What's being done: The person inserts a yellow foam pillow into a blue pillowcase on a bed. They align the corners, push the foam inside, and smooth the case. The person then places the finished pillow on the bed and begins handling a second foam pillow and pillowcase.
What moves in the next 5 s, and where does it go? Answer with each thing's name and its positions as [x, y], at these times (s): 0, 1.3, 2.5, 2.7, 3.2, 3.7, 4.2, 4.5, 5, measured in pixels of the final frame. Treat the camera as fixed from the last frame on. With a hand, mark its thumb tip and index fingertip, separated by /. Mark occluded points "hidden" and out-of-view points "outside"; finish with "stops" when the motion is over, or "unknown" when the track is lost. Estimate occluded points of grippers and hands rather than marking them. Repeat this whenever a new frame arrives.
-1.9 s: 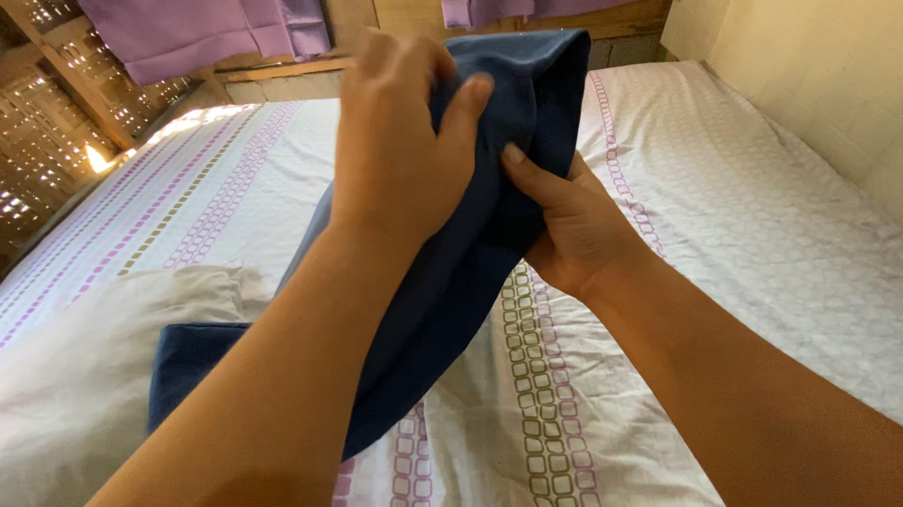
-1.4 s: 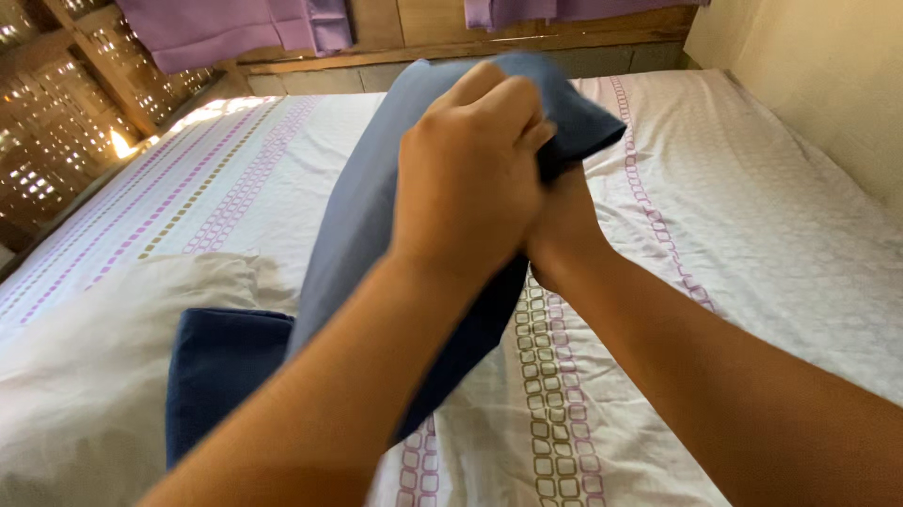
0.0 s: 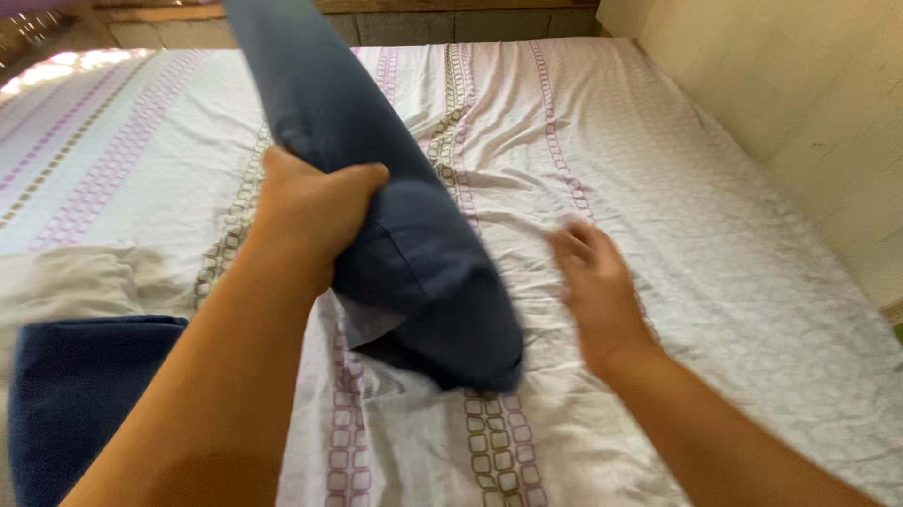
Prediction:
foam pillow in dark blue pillowcase: [374, 183] [473, 167] [476, 165] [446, 164] [425, 157] [440, 166] [432, 164] [433, 191] [434, 180]
left hand: [386, 168]/[330, 153] [483, 201]/[449, 155] [443, 244]/[453, 232] [382, 195]/[369, 215] [395, 209]/[407, 194] [434, 204]/[450, 194] [404, 121]/[415, 102] [416, 189]/[431, 181] [445, 177]/[457, 166]
right hand: [552, 236]/[567, 217] [497, 196]/[516, 122] [578, 141]/[554, 120] [461, 255]/[507, 113] [424, 252]/[410, 150] [478, 201]/[455, 163] [435, 188]/[415, 151] [490, 155]/[495, 140] [484, 178]/[485, 174]

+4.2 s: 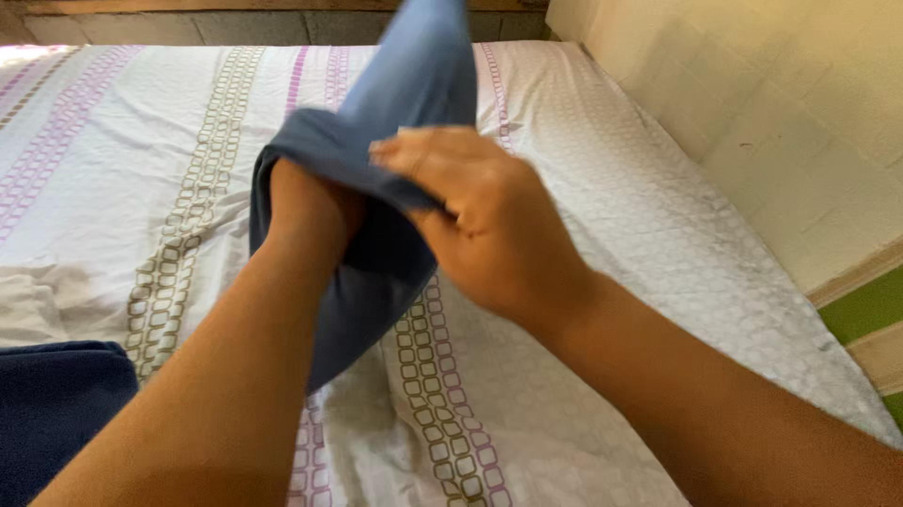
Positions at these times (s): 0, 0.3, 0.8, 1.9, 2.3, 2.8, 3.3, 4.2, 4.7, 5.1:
foam pillow in dark blue pillowcase: [388, 176] [389, 203] [390, 192] [351, 180] [372, 183] [377, 179] [374, 194] [379, 191] [402, 180] [467, 231]
left hand: [357, 132]/[368, 113] [373, 202]/[388, 193] [401, 188]/[414, 178] [351, 217]/[358, 202] [360, 209]/[373, 199] [390, 165]/[404, 156] [360, 180]/[369, 170] [375, 289]/[352, 238] [370, 294]/[359, 234] [316, 361]/[312, 358]
right hand: [392, 202]/[370, 165] [446, 167]/[451, 151] [441, 189]/[442, 184] [350, 225]/[381, 112] [391, 227]/[404, 105] [357, 246]/[340, 208] [347, 203]/[330, 149] [404, 281]/[411, 130] [482, 148]/[452, 108] [630, 305]/[619, 292]

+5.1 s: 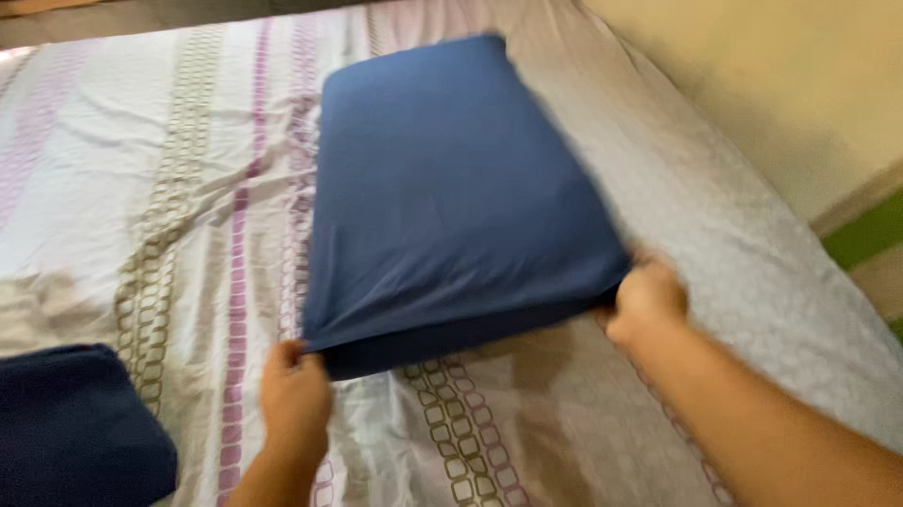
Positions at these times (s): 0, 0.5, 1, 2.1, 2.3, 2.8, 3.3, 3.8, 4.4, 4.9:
foam pillow in dark blue pillowcase: [449, 197] [454, 192] [444, 208] [465, 136] [436, 118] [377, 185] [397, 201] [385, 227] [408, 263] [421, 287]
left hand: [314, 346]/[310, 342] [318, 364]/[316, 357] [314, 344]/[309, 353] [375, 309]/[391, 325] [370, 284]/[415, 288] [328, 333]/[337, 362] [321, 323]/[310, 326] [241, 326]/[249, 321] [210, 288]/[221, 297] [249, 265]/[253, 288]
right hand: [626, 255]/[614, 243] [583, 299]/[582, 286] [594, 290]/[587, 297] [523, 86]/[549, 42] [245, 203]/[229, 160] [547, 214]/[559, 204] [561, 196]/[549, 209] [497, 199]/[491, 212] [533, 190]/[532, 202] [539, 208]/[531, 214]

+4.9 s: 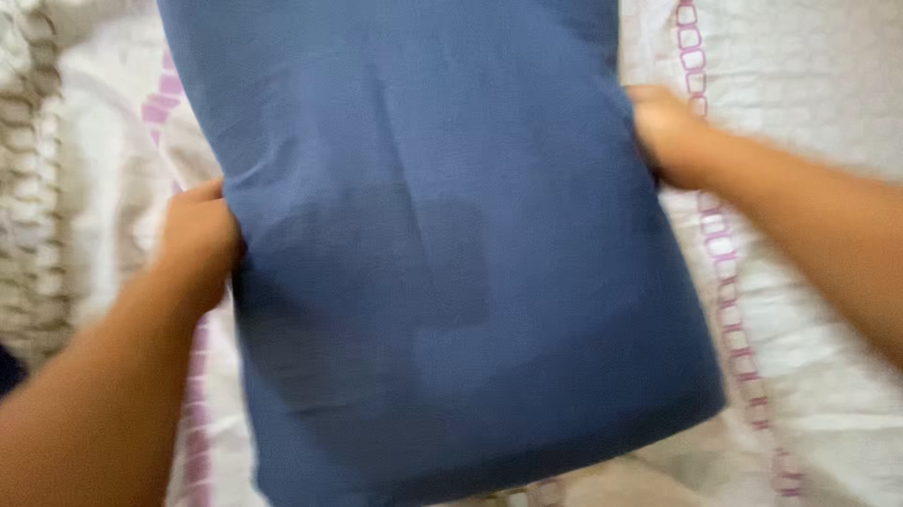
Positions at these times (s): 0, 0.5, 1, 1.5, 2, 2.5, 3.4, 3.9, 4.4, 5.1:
foam pillow in dark blue pillowcase: [437, 197] [437, 137] [427, 121] [417, 91] [494, 93] [458, 109] [682, 151] [668, 124] [694, 122] outside
left hand: [171, 120]/[185, 155] [203, 224]/[252, 232] [246, 343]/[260, 356] [299, 300]/[310, 301] [344, 294]/[353, 302] [227, 335]/[263, 328] [504, 350]/[502, 353] [390, 317]/[377, 327] [484, 318]/[467, 332] outside
right hand: [646, 115]/[625, 116] [650, 126]/[625, 162] [653, 212]/[610, 239] [702, 185]/[676, 192] [745, 233]/[722, 243] [680, 318]/[687, 310] outside outside/[899, 350] outside/[816, 344] outside

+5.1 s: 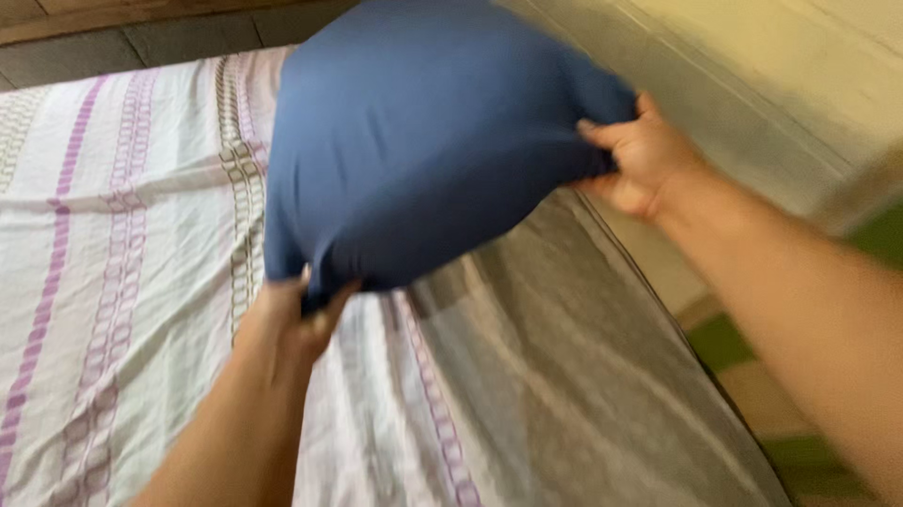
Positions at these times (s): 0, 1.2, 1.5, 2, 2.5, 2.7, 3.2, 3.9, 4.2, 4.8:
foam pillow in dark blue pillowcase: [430, 134] [478, 110] [460, 127] [426, 112] stops
left hand: [308, 265]/[319, 258] [400, 128]/[391, 131] [393, 173]/[384, 186] [348, 225]/[349, 229] [152, 424]/[182, 405] outside outside outside outside outside
right hand: [584, 128]/[604, 94] [584, 106]/[576, 126] [564, 137]/[566, 158] [511, 182]/[501, 197] [413, 313]/[399, 329] [298, 410]/[294, 422] outside outside outside outside

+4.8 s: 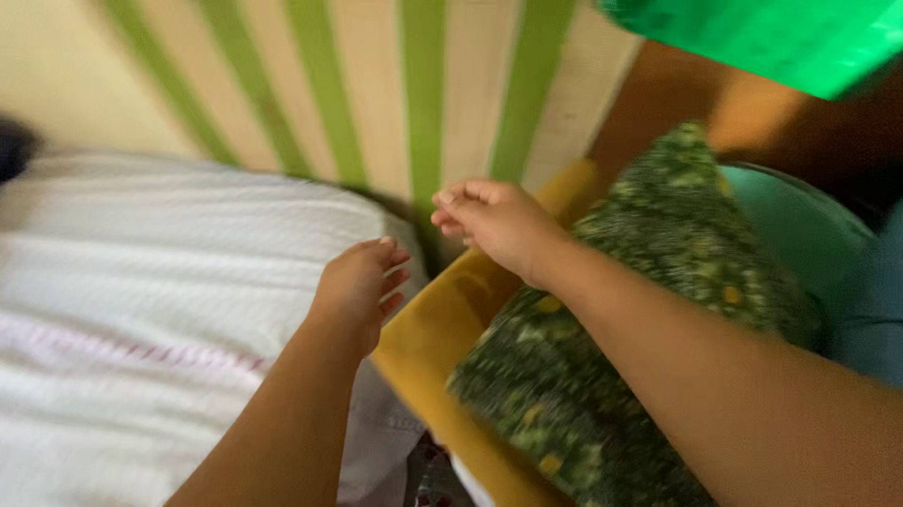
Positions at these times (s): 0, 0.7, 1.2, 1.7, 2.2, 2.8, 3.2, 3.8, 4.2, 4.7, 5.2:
green floral pillow: [642, 338] [644, 341] [654, 356] [644, 335] [356, 355] outside hidden hidden hidden hidden hidden
light blue pillow: [872, 317] [878, 455] [879, 473] [869, 406] [571, 316] outside hidden hidden hidden hidden hidden
yellow foam pillow: [451, 338] [451, 338] [451, 338] [451, 338] [451, 338] [451, 338] [451, 338] [451, 338] [451, 338] [451, 338] [622, 306]
left hand: [390, 241]/[397, 241] [546, 265]/[501, 244] [606, 272]/[558, 180] [598, 233]/[592, 247] [242, 255]/[304, 251] unknown
right hand: [446, 195]/[437, 207] [827, 343]/[902, 353] [829, 338]/[864, 334] [812, 238]/[848, 219] [444, 166]/[446, 137] outside unknown

